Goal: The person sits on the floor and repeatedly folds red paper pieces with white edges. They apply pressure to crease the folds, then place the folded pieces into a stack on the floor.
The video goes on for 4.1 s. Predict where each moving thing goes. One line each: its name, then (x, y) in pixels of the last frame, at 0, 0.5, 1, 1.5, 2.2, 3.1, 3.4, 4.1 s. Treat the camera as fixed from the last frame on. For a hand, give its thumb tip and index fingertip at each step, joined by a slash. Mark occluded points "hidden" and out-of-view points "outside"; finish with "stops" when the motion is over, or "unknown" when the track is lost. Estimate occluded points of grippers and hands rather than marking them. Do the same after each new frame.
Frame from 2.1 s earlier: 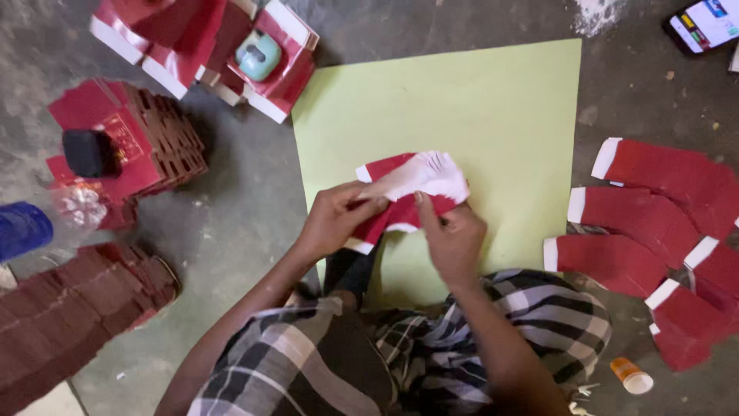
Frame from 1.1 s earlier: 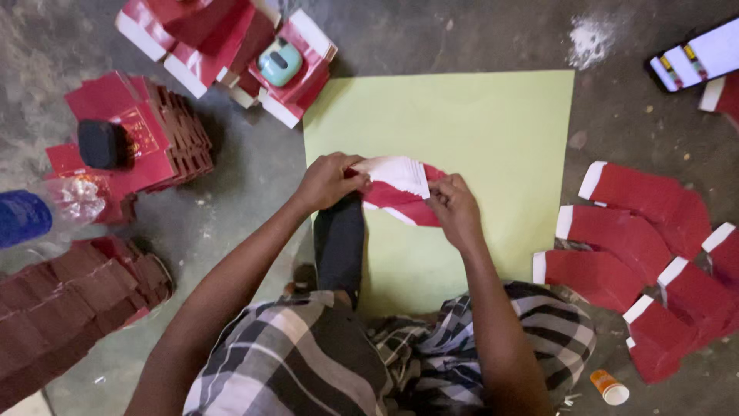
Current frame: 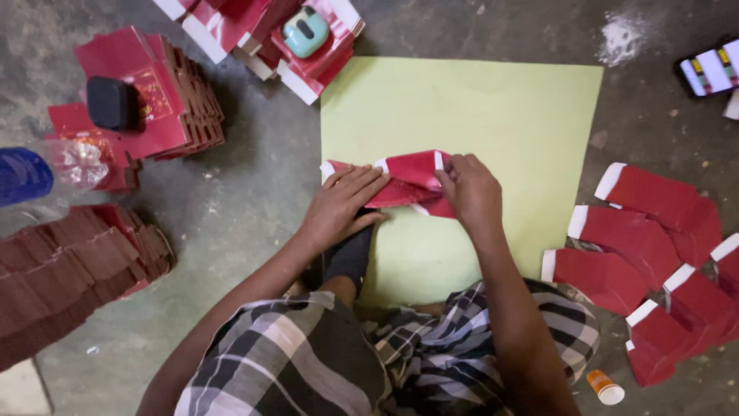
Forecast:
right hand: (430, 169)/(439, 156) (426, 165)/(425, 154) (413, 173)/(421, 150) (425, 163)/(430, 154) (415, 167)/(418, 153) (417, 163)/(421, 155) (419, 166)/(427, 154) (410, 169)/(414, 153)

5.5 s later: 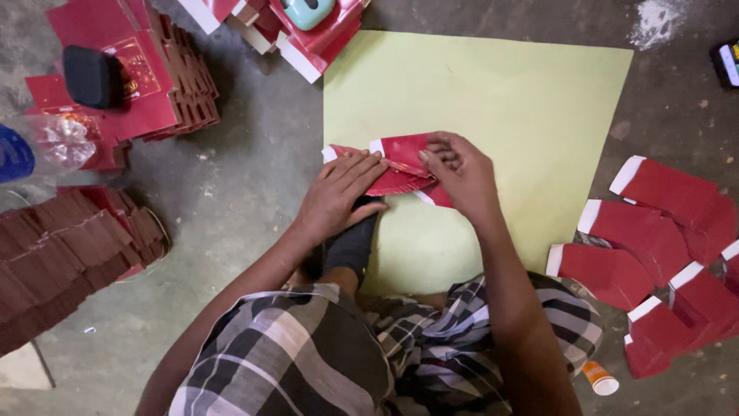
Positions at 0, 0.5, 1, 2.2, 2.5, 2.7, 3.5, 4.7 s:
left hand: (381, 209)/(382, 162) (381, 205)/(382, 159) (383, 203)/(379, 167) (360, 187)/(377, 156) (362, 188)/(373, 162) (361, 184)/(375, 158) (360, 188)/(372, 159) (365, 201)/(376, 172)
right hand: (423, 157)/(430, 145) (422, 153)/(428, 138) (409, 157)/(418, 140) (421, 152)/(429, 139) (401, 165)/(412, 143) (415, 149)/(424, 132) (408, 153)/(420, 138) (414, 158)/(429, 143)

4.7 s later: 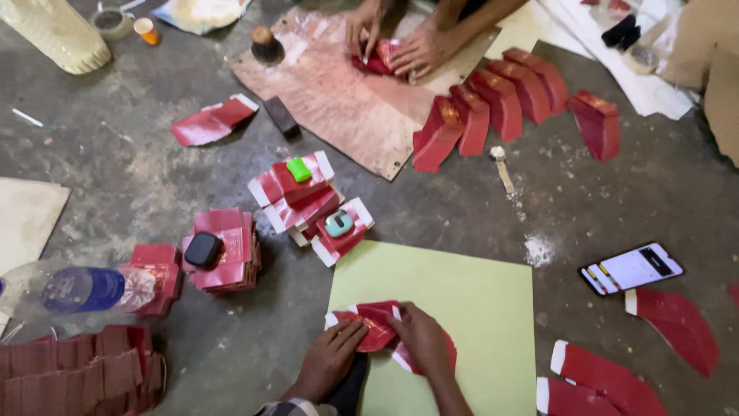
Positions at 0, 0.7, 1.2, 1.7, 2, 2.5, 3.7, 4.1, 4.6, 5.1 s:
left hand: (352, 350)/(363, 323) (354, 348)/(363, 322) (353, 349)/(361, 320) (350, 340)/(361, 315) (349, 340)/(361, 315) (349, 337)/(362, 314) (349, 338)/(358, 311) stops
right hand: (390, 319)/(401, 310) (388, 314)/(394, 308) (376, 321)/(376, 317) (386, 315)/(395, 305) (387, 312)/(396, 307) (383, 309)/(392, 298) (383, 307)/(390, 296) (388, 308)/(392, 301) (384, 308)/(390, 304) (382, 313)/(388, 303)

